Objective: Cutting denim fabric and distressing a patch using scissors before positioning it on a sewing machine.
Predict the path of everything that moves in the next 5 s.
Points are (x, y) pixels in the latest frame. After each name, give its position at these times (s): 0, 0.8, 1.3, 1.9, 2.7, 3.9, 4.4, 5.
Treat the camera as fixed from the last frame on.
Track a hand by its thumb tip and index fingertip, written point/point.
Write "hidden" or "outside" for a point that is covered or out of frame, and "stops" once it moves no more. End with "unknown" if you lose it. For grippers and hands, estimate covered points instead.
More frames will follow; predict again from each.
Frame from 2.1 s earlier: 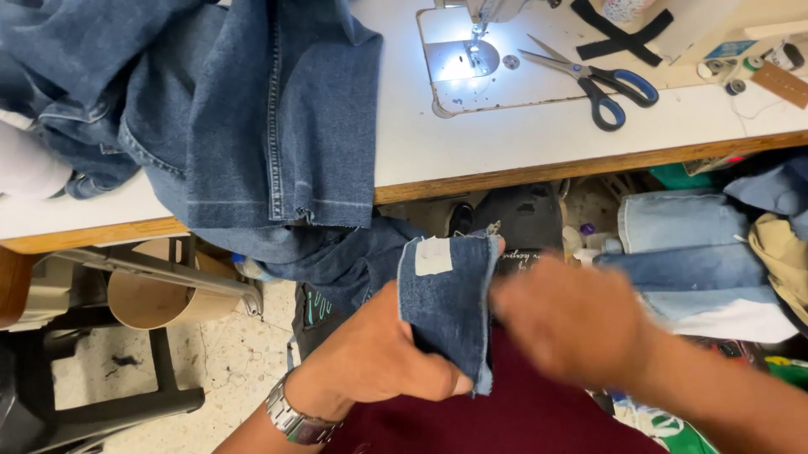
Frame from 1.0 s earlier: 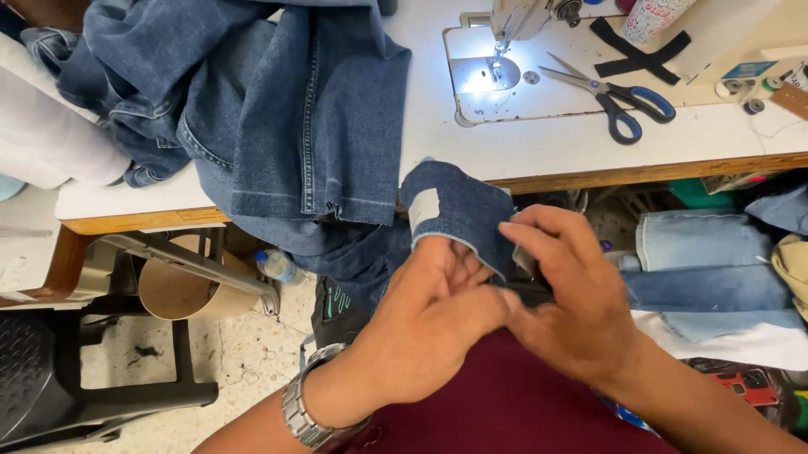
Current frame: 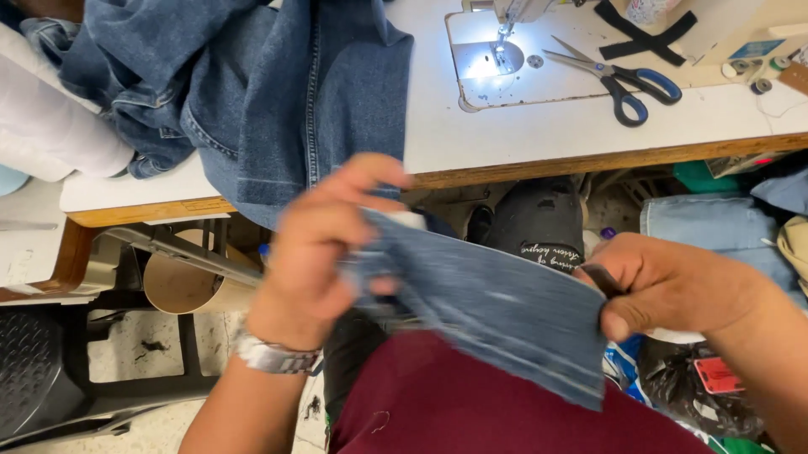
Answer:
cut-off denim hem band: (486, 303) (431, 286) (440, 274) (438, 288) (457, 313) (440, 264) (424, 290) (446, 323)
thin red metal blade: (598, 279) (551, 176) hidden hidden hidden (589, 262) (542, 304) (503, 338)
left hand: (385, 249)/(390, 245) (442, 333)/(449, 305) (471, 328)/(475, 274) (470, 331)/(457, 285) (463, 393)/(476, 293) (488, 332)/(498, 259) (469, 325)/(458, 321) (485, 386)/(468, 368)
right hand: (605, 325)/(591, 348) (547, 191)/(540, 165) (524, 278)/(514, 265) (521, 319)/(512, 305) (525, 253)/(543, 277) (500, 280)/(530, 235) (553, 326)/(514, 291) (543, 296)/(523, 283)

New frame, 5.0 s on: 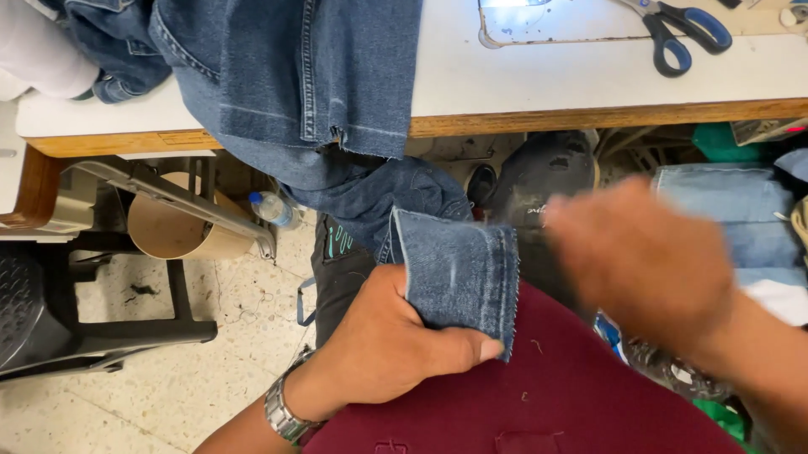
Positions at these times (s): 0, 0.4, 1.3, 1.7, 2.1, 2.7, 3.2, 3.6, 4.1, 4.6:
cut-off denim hem band: (457, 277) (451, 279) (455, 283) (457, 288) (466, 294) (477, 254) (454, 217) (453, 214) (450, 230) (472, 256)
thin red metal blade: (519, 297) (489, 317) (535, 162) (553, 181) (570, 199) (612, 243) (538, 295) (593, 270) (758, 199) (595, 251)
left hand: (496, 347)/(478, 326) (490, 362)/(498, 280) (493, 380)/(486, 348) (490, 375)/(489, 346) (496, 386)/(476, 375) (470, 305)/(487, 288) (492, 242)/(498, 185) (490, 255)/(481, 222) (485, 277)/(479, 266) (503, 287)/(500, 281)
right hand: (565, 254)/(546, 239) (552, 294)/(536, 289) (547, 215)/(568, 255) (561, 232)/(563, 222) (562, 242)/(548, 261) (540, 271)/(520, 242) (480, 294)/(490, 288) (525, 291)/(530, 263) (666, 168)/(646, 195) (591, 257)/(565, 228)

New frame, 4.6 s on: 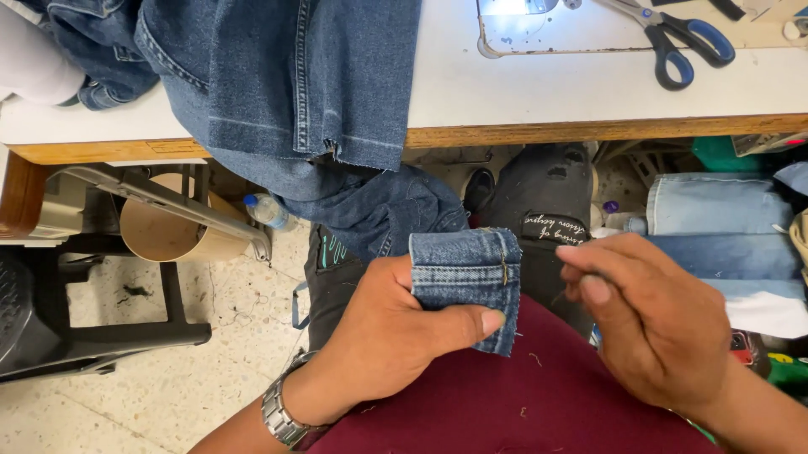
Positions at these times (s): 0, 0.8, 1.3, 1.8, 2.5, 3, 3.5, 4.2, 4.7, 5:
cut-off denim hem band: (467, 280) (468, 281) (476, 287) (477, 298) (481, 302) (486, 305) (482, 305) (483, 312) (475, 316) (481, 300)
thin red metal blade: (593, 275) (549, 281) (571, 311) (557, 373) (596, 375) (692, 331) (528, 298) (578, 254) (619, 217) (646, 194)
left hand: (498, 313)/(495, 307) (503, 310)/(510, 284) (502, 320)/(509, 292) (504, 341)/(505, 330) (508, 352)/(515, 330) (508, 358)/(497, 347) (498, 295)/(472, 321) (501, 375)/(501, 345) (490, 366)/(498, 318) (500, 381)/(509, 319)
right hand: (588, 282)/(563, 250) (525, 288)/(528, 263) (548, 285)/(527, 256) (551, 304)/(528, 296) (530, 315)/(523, 295) (603, 291)/(600, 254) (561, 309)/(557, 282) (593, 280)/(595, 304) (579, 308)/(576, 315) (623, 221)/(602, 221)

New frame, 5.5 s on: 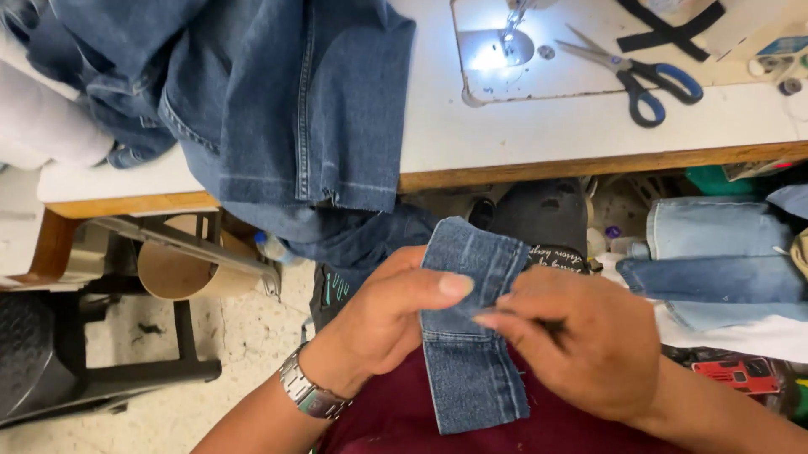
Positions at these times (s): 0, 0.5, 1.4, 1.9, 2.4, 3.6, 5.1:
cut-off denim hem band: (470, 322) (451, 290) (455, 310) (455, 314) (459, 334) (476, 298) (499, 238)
thin red metal blade: (518, 318) (510, 297) (520, 243) (524, 216) (583, 221) hidden (592, 59)
left hand: (470, 287)/(486, 288) (485, 316)/(469, 313) (483, 373)/(466, 342) (484, 384)/(468, 358) (474, 427)/(473, 398) (443, 398)/(412, 380) (384, 132)/(380, 153)
right hand: (492, 322)/(496, 318) (538, 322)/(528, 297) (550, 258)/(546, 247) (550, 274)/(559, 301) (559, 243)/(572, 257) (528, 222)/(530, 213) (540, 316)/(535, 298)

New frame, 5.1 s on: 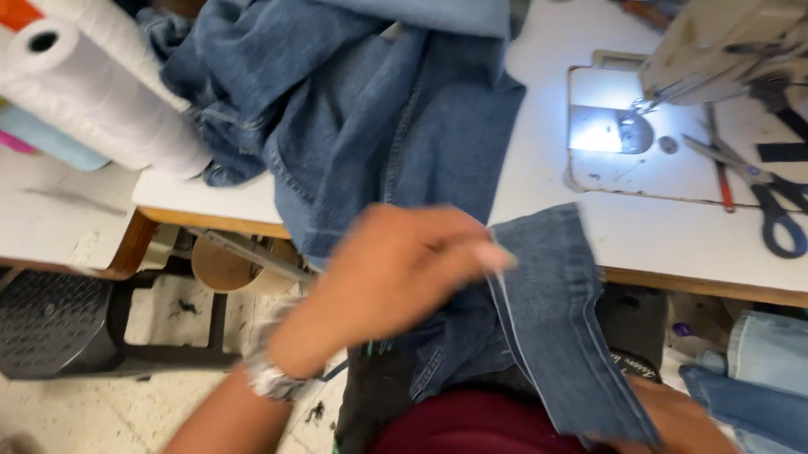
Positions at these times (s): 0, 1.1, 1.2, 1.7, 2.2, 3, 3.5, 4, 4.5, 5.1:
cut-off denim hem band: (562, 322) (590, 403) (560, 381) (589, 367) (512, 397) (554, 296) (559, 301) (544, 298) hidden hidden
blue denim jeans: (353, 126) (353, 126) (353, 126) (353, 126) (353, 126) (404, 157) (400, 145) (406, 132) (291, 103) (410, 113)
blue and black scissors: (765, 183) (765, 183) (765, 183) (765, 183) (765, 183) (765, 183) (765, 183) (765, 183) (765, 183) (767, 165)
left hand: (498, 238)/(480, 246) (563, 385)/(570, 341) (501, 356)/(507, 321) (571, 453)/(538, 277) (535, 361)/(553, 341) (513, 265)/(524, 236) (526, 230)/(530, 239) (384, 231)/(385, 245) (381, 102)/(399, 83) (527, 243)/(504, 172)
right hand: (596, 426)/(591, 400) (652, 446)/(632, 411) (656, 396)/(641, 380) (594, 336)/(572, 328) (530, 423)/(544, 348) (594, 255)/(567, 240) (575, 236)/(566, 211) (689, 246)/(648, 256) (613, 81)/(606, 92) (708, 176)/(690, 159)

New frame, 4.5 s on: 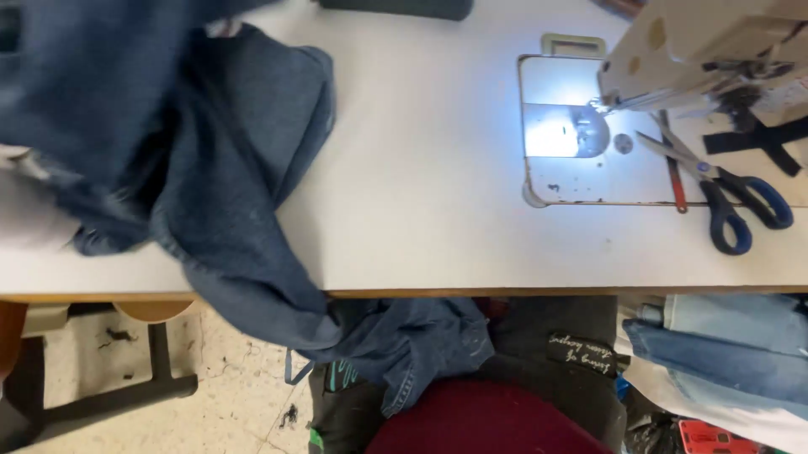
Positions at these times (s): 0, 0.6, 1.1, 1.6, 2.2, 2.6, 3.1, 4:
blue denim jeans: (189, 139) (356, 144) (350, 99) (350, 99) (350, 99) (310, 158) (306, 141) (306, 127)
blue and black scissors: (716, 180) (735, 168) (764, 162) (764, 162) (764, 162) hidden hidden hidden
left hand: (311, 160)/(330, 128) (504, 299)/(471, 223) (568, 159)/(597, 152) (579, 182)/(561, 191) (550, 14)/(551, 46) (434, 251)/(439, 259) (441, 206)/(449, 215) (426, 205)/(426, 212)
right hand: (585, 103)/(578, 115) (673, 186)/(655, 169) (601, 146)/(611, 154) (606, 182)/(604, 159) (585, 211)/(586, 203) (484, 224)/(454, 188) (487, 203)/(499, 213) (523, 264)/(525, 272)

